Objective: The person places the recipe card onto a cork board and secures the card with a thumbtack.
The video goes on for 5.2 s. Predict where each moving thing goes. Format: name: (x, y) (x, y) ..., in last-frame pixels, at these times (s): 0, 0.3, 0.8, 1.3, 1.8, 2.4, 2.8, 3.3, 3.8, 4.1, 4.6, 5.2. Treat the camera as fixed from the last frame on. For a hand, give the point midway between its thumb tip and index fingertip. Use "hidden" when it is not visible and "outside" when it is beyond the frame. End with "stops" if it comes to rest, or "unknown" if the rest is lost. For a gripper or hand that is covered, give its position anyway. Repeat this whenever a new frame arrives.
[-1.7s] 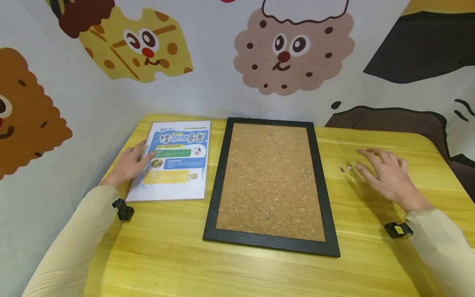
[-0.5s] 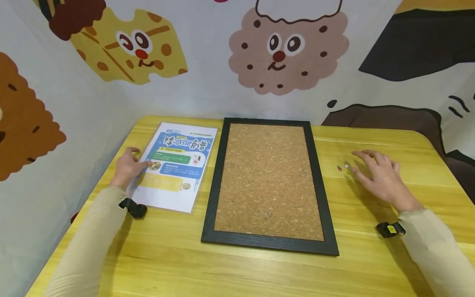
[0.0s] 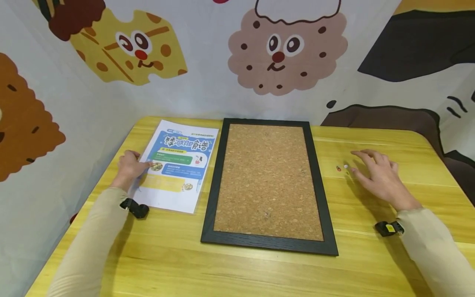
laminated recipe card: (177, 163) (176, 163) (173, 160) (174, 157) (179, 145) (205, 154) (221, 161) (236, 166) (247, 167) (254, 168) (263, 171) (265, 172)
yellow thumbtack: (347, 173) (347, 173) (348, 172) (347, 171) (346, 170) (345, 164) (338, 159) (327, 149) (317, 138) (311, 134) (304, 130) (297, 131)
left hand: (144, 160) (144, 156) (143, 153) (143, 144) (143, 136) (173, 141) (192, 143) (209, 148) (220, 153) (228, 157) (232, 161) (234, 163)
right hand: (354, 160) (352, 166) (352, 170) (350, 172) (350, 170) (349, 164) (341, 159) (328, 149) (320, 138) (315, 134) (308, 130) (299, 132)

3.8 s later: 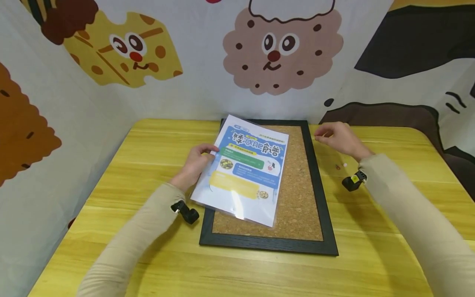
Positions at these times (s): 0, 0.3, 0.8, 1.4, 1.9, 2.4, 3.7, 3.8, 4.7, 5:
laminated recipe card: (245, 167) (252, 169) (261, 172) stops
yellow thumbtack: (315, 137) (309, 133) (302, 129) (295, 130) (285, 133) (279, 132) (262, 132) stops
left hand: (217, 154) (225, 158) (230, 162) (231, 164) (234, 169) (231, 165) stops
right hand: (318, 137) (312, 133) (305, 129) (297, 131) (286, 134) (280, 132) (264, 132) stops

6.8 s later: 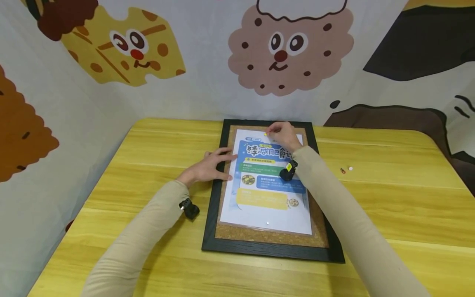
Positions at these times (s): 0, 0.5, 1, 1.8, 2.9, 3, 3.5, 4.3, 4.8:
right hand: (269, 133) (268, 134) (267, 133) (267, 134) (289, 136) (293, 137) (311, 145) (341, 154) (353, 161)

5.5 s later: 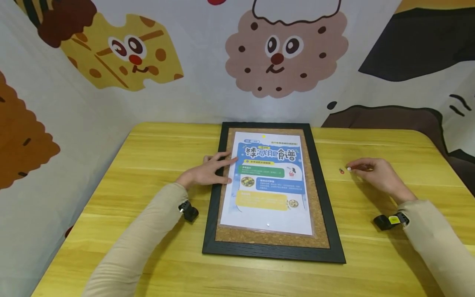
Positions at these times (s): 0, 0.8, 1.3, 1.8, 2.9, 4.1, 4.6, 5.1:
white thumbtack: (349, 168) (346, 166) (341, 162) (333, 157) (309, 156) (278, 156) (268, 157) (257, 161)
right hand: (353, 168) (348, 165) (343, 163) (334, 159) (309, 157) (277, 158) (268, 158) (258, 162)

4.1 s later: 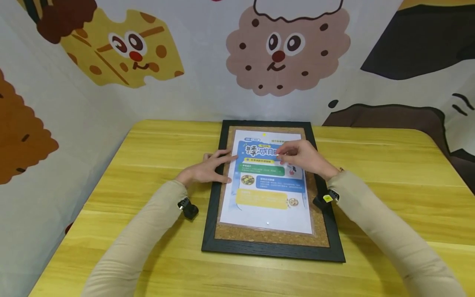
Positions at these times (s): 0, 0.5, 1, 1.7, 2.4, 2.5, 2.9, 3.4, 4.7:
white thumbtack: (278, 154) (269, 155) (257, 159) (239, 167) (232, 167) stops
right hand: (278, 156) (269, 156) (258, 160) (240, 168) (230, 169) stops

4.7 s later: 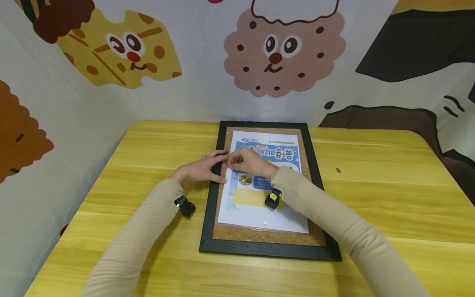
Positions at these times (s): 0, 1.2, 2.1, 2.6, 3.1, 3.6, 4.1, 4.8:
right hand: (230, 168) (233, 172) (253, 173) (270, 168) (288, 169) (303, 168) (321, 167) (341, 164)

